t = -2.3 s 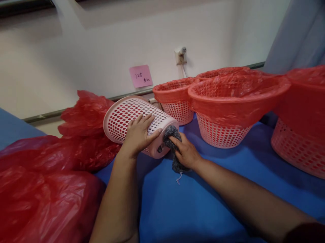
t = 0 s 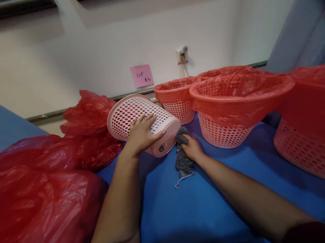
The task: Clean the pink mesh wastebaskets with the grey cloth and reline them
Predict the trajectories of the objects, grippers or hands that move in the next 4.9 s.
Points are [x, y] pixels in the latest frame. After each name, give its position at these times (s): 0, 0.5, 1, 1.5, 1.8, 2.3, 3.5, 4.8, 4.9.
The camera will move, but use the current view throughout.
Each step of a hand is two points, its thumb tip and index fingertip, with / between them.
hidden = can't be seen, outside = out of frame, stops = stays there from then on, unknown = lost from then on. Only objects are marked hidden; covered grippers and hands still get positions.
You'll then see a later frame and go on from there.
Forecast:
grey knitted cloth: [183, 153] [181, 160] [182, 152] [181, 145] [184, 147] [180, 149] [183, 147] [184, 146] [181, 142]
right hand: [182, 146]/[181, 136] [178, 150]/[173, 141] [180, 146]/[176, 136] [179, 143]/[176, 129] [181, 141]/[179, 128] [177, 145]/[172, 131] [181, 141]/[179, 130] [181, 141]/[180, 128] [180, 140]/[176, 126]

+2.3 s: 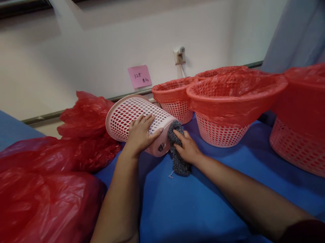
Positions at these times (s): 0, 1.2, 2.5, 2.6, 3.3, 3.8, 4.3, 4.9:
grey knitted cloth: [178, 148] [181, 147] [182, 146] [179, 142] [176, 147] [171, 160] [178, 158] [175, 150]
right hand: [175, 145]/[170, 131] [179, 141]/[177, 130] [180, 141]/[178, 128] [178, 140]/[174, 127] [175, 146]/[168, 133] [174, 164]/[165, 156] [177, 155]/[171, 147] [176, 148]/[170, 135]

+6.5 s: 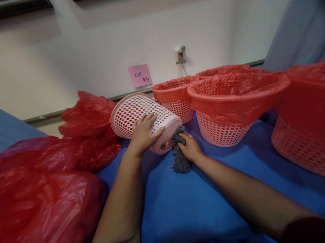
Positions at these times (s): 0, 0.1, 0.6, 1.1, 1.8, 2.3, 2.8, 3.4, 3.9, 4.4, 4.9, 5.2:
grey knitted cloth: [180, 151] [179, 155] [178, 154] [180, 145] [180, 162] [183, 156] [177, 144] [183, 150] [181, 148] [183, 146] [181, 141] [183, 153]
right hand: [178, 144]/[177, 135] [177, 147]/[174, 138] [175, 148]/[172, 138] [179, 140]/[177, 129] [176, 157]/[168, 150] [179, 149]/[176, 141] [175, 143]/[172, 129] [182, 143]/[181, 135] [179, 143]/[178, 133] [182, 139]/[182, 130] [180, 137]/[179, 125] [180, 146]/[179, 138]

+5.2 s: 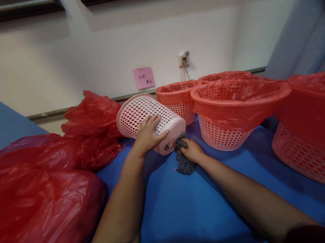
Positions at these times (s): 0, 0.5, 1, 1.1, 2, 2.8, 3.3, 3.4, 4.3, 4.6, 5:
grey knitted cloth: [184, 155] [187, 149] [175, 160] [178, 160] [181, 154] [186, 162] [189, 167] [190, 158] [189, 149] [184, 158] [190, 176]
right hand: [181, 148]/[180, 140] [187, 137]/[187, 130] [178, 160]/[166, 156] [180, 159]/[170, 154] [180, 149]/[176, 140] unknown

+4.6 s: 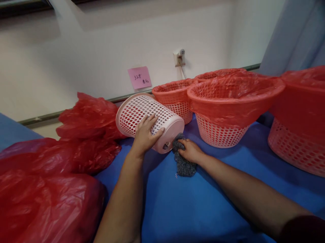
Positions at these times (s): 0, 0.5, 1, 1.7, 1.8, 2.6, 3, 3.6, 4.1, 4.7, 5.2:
unlined pink mesh wastebasket: [149, 122] [149, 123] [149, 123] [149, 123] [148, 122] [150, 122] [149, 123] [149, 125] [146, 118] [150, 132] [150, 137]
grey knitted cloth: [183, 157] [190, 175] [188, 167] [185, 156] [184, 151] [184, 150] [185, 165] [184, 163] [185, 164] [188, 158] [180, 167]
left hand: [163, 129]/[159, 117] [163, 129]/[159, 117] [163, 129]/[159, 117] [164, 130]/[159, 117] [164, 130]/[159, 117] [163, 130]/[158, 118] [158, 126]/[153, 116] [129, 103]/[125, 108] [131, 111]/[125, 110] [156, 167]/[158, 169] [156, 179]/[154, 187]
right hand: [179, 150]/[176, 141] [180, 167]/[170, 160] [180, 157]/[171, 148] [181, 146]/[179, 139] [183, 139]/[182, 131] [184, 142]/[185, 130] [182, 156]/[175, 147] [181, 153]/[175, 144] [179, 157]/[180, 139] [185, 146]/[185, 134] [174, 173]/[172, 151]

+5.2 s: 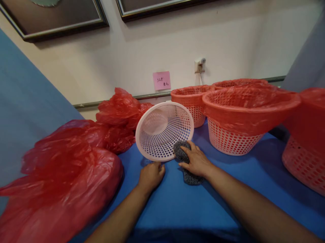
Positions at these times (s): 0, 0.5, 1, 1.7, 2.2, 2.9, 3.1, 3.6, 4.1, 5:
unlined pink mesh wastebasket: [164, 131] [170, 128] [171, 127] [171, 128] [171, 127] [171, 127] [171, 127] [174, 125] [170, 127] [169, 127]
grey knitted cloth: [186, 161] [174, 163] [184, 161] [182, 165] [183, 164] [188, 161] [194, 157] [191, 161] [200, 147] [183, 168]
left hand: [164, 167]/[161, 173] [167, 158]/[167, 156] [168, 158]/[168, 157] [167, 158]/[167, 158] [167, 159]/[167, 158] [164, 155]/[163, 156] [163, 154]/[163, 155] [167, 156]/[166, 153] [163, 153]/[163, 154] [165, 156]/[165, 159]
right hand: [180, 165]/[181, 147] [180, 170]/[169, 155] [187, 164]/[176, 152] [185, 169]/[172, 158] [187, 166]/[175, 155] [191, 161]/[179, 151] [196, 155]/[188, 145] [191, 160]/[182, 149] [202, 145]/[198, 136] [184, 166]/[173, 155]

